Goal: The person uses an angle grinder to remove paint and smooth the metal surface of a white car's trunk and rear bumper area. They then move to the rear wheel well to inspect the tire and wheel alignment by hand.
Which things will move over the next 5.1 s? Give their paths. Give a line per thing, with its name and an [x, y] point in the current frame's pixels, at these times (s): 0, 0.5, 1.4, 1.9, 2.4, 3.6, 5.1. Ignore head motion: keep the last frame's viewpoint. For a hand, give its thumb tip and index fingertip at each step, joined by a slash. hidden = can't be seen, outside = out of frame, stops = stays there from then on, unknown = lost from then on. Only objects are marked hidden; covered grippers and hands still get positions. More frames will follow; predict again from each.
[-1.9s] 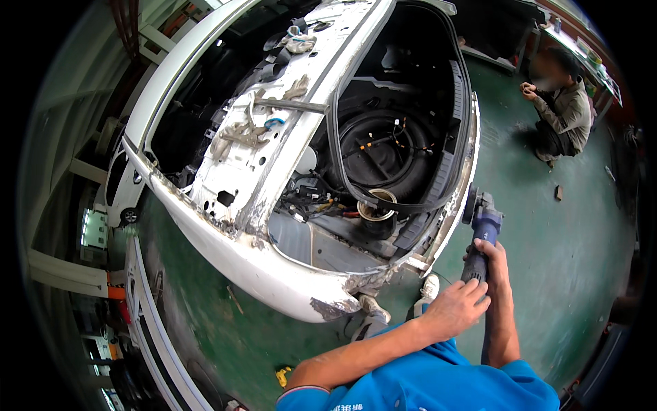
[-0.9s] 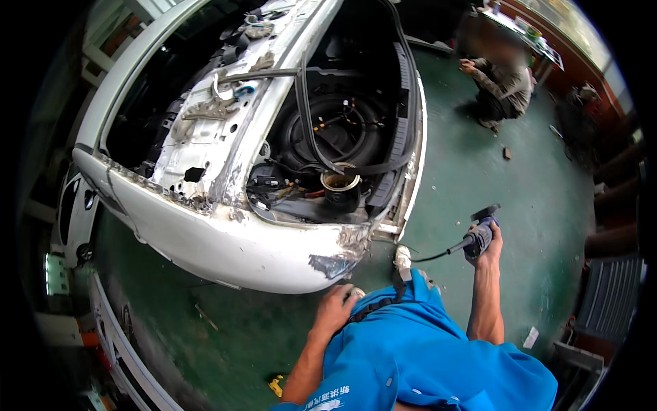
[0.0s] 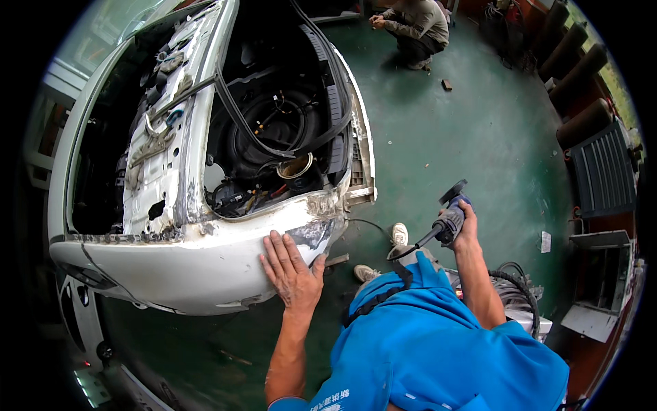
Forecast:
blue corded angle grinder: [453, 214] [458, 206] [455, 205] [450, 203] [437, 199] [425, 194] [332, 132]
left hand: [321, 253]/[286, 231] [331, 236]/[310, 219] [333, 234]/[313, 220] [281, 231]/[280, 233] [280, 240]/[279, 241] [284, 242]/[281, 245] [416, 125]/[380, 148]
right hand: [462, 199]/[446, 206] [468, 190]/[452, 198] [463, 190]/[448, 198] [454, 188]/[442, 198] [439, 185]/[431, 197] [424, 183]/[420, 196] [352, 127]/[334, 146]

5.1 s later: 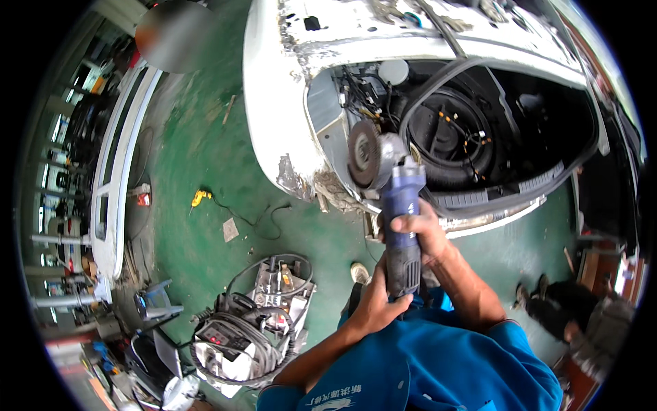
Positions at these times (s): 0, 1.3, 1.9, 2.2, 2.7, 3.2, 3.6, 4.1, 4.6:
blue corded angle grinder: [401, 200] [352, 201] [352, 206] [368, 204] [353, 201] [357, 211] [363, 211] [374, 219] [368, 228]
left hand: [408, 296]/[389, 253] [409, 249]/[363, 244] [409, 259]/[361, 254] [429, 251]/[379, 251] [413, 249]/[363, 249] [419, 257]/[369, 258] [429, 252]/[378, 254] [435, 264]/[385, 262] [412, 291]/[384, 268]
right hand: [393, 225]/[384, 204] [355, 208]/[347, 218] [355, 219]/[345, 228] [372, 216]/[360, 226] [357, 211]/[348, 223] [361, 225]/[351, 229] [367, 224]/[358, 226] [381, 235]/[369, 232] [365, 250]/[361, 238]

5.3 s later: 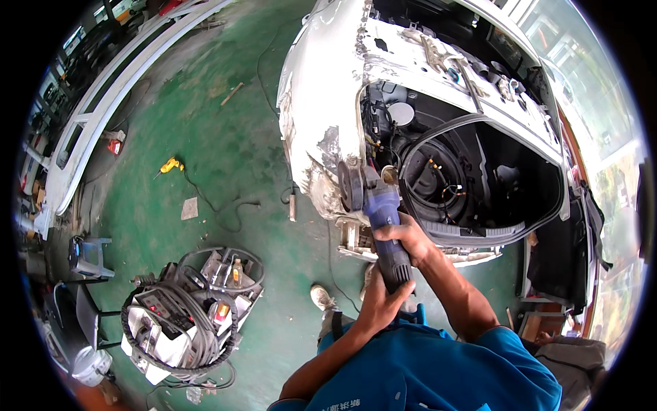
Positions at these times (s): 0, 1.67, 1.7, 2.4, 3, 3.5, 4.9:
blue corded angle grinder: [382, 214] [326, 228] [328, 227] [357, 230] [358, 220] [358, 234] [336, 228]
left hand: [408, 284]/[390, 261] [328, 244]/[339, 241] [329, 244]/[340, 240] [357, 255]/[355, 236] [356, 242]/[361, 232] [358, 261]/[353, 239] [340, 248]/[347, 239]
right hand: [379, 234]/[375, 222] [319, 253]/[343, 237] [319, 253]/[344, 237] [340, 246]/[353, 236] [343, 239]/[359, 226] [345, 250]/[352, 240] [332, 254]/[351, 241]

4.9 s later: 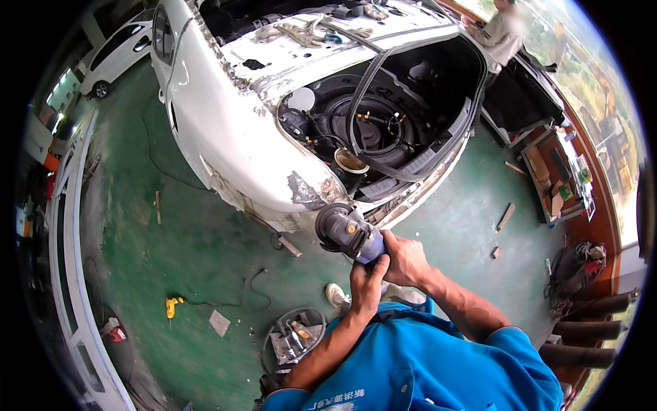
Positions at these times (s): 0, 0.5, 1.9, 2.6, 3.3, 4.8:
blue corded angle grinder: [363, 244] [376, 251] [466, 242] [479, 237] [385, 197] [368, 191]
left hand: [384, 256]/[377, 242] [398, 271]/[388, 253] [465, 275]/[470, 268] [476, 284]/[473, 268] [397, 194]/[394, 196] [378, 188]/[378, 188]
right hand: [378, 263]/[382, 241] [392, 273]/[398, 252] [461, 243]/[451, 247] [471, 242]/[466, 241] [407, 202]/[402, 194] [394, 192]/[386, 183]

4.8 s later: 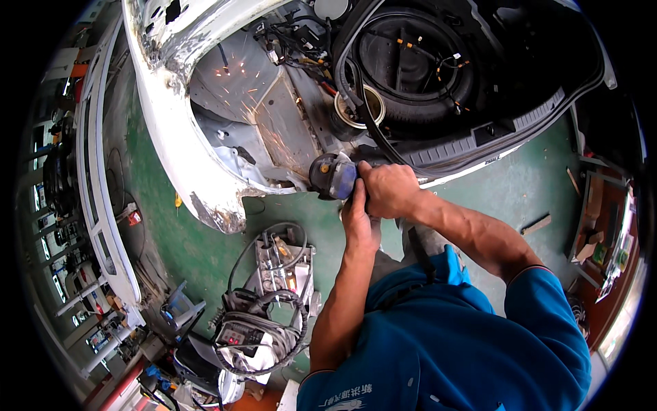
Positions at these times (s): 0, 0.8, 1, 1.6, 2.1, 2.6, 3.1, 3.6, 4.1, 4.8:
blue corded angle grinder: [341, 180] [349, 184] [349, 185] [363, 195] [344, 187] [340, 183] [379, 175] [424, 178] [434, 201] [445, 219]
left hand: [353, 183]/[364, 171] [367, 188]/[372, 178] [366, 189]/[372, 178] [379, 201]/[383, 190] [366, 193]/[364, 187] [360, 187]/[359, 181] [359, 214]/[350, 203] [292, 188]/[290, 190] [294, 158]/[286, 151] [294, 174]/[285, 171]
right hand: [373, 197]/[371, 177] [380, 204]/[380, 182] [379, 203]/[379, 181] [389, 214]/[390, 194] [369, 211]/[372, 188] [368, 204]/[369, 182] [394, 208]/[404, 180] [430, 216]/[439, 185] [430, 235]/[445, 212] [434, 246]/[449, 226]

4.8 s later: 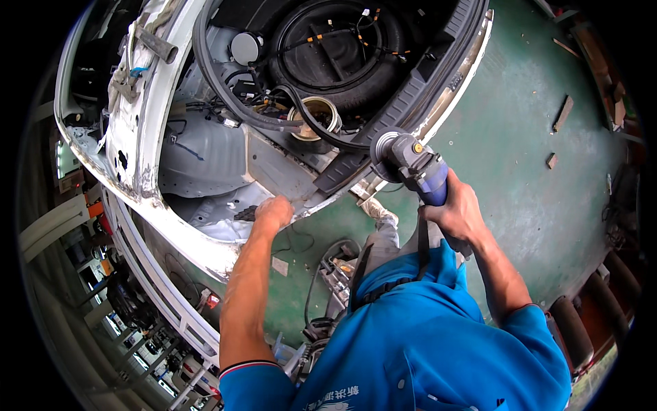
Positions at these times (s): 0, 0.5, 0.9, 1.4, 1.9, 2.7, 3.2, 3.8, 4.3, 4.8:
blue corded angle grinder: [427, 177] [422, 182] [406, 206] [357, 238] [342, 229] [339, 228] [349, 228] [340, 227] [350, 230] [464, 242]
left hand: [290, 210]/[284, 211] [284, 199]/[279, 199] [391, 267]/[387, 242] [371, 256]/[371, 240] [358, 246]/[351, 228] [354, 245]/[348, 227] [361, 246]/[356, 229] [356, 244]/[351, 226] [364, 248]/[362, 230] [350, 255]/[351, 243]
right hand: [427, 211]/[438, 181] [424, 214]/[435, 185] [406, 238]/[419, 210] [360, 252]/[367, 233] [345, 243]/[351, 224] [343, 242]/[350, 222] [351, 242]/[358, 225] [346, 240]/[353, 221] [355, 243]/[363, 225] [445, 261]/[463, 245]

